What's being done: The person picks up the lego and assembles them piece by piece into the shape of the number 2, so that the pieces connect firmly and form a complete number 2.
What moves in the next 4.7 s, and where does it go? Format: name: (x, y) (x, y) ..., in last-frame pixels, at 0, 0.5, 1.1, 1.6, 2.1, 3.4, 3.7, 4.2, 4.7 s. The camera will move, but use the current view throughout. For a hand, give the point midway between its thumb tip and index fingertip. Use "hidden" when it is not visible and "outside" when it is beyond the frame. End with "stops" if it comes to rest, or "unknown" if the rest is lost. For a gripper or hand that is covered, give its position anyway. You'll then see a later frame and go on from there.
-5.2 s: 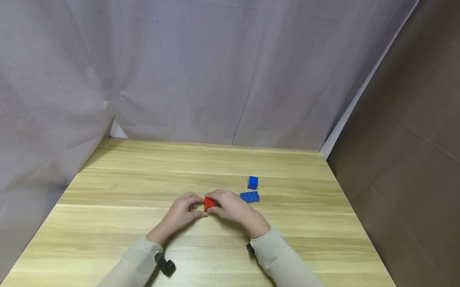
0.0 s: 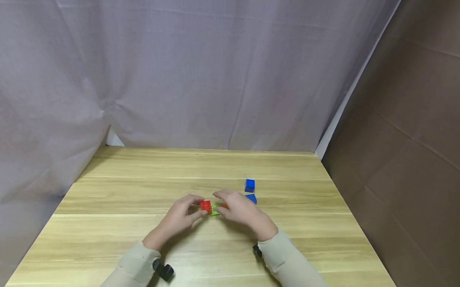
long blue lego brick: (250, 199) (250, 199) (250, 199) (243, 200) (245, 200) (240, 195) (237, 195) (226, 193) (221, 193)
right hand: (222, 201) (229, 196) (241, 196) (243, 199) (251, 199) (246, 195) (242, 195) (232, 193) (226, 193)

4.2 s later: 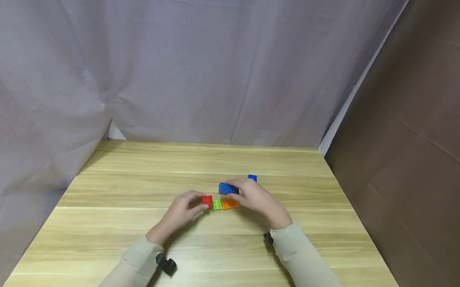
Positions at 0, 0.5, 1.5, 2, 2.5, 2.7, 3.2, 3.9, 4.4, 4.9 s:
long blue lego brick: (229, 189) (224, 189) (214, 194) (213, 198) stops
right hand: (234, 189) (229, 188) (220, 194) stops

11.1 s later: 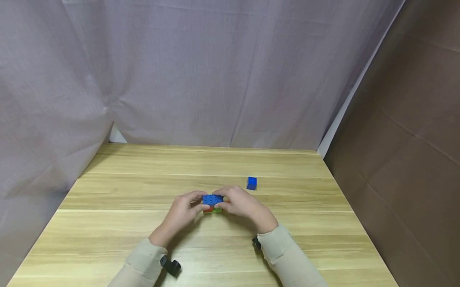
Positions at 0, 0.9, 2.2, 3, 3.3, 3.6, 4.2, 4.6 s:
right hand: (222, 199) (222, 199) (225, 198) (230, 195) (234, 193) (243, 183) (255, 181) (255, 181)

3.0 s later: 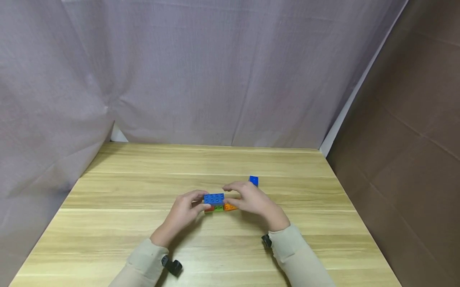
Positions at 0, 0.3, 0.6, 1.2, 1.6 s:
right hand: (232, 194) (235, 192) (244, 182) (256, 180) (257, 181)

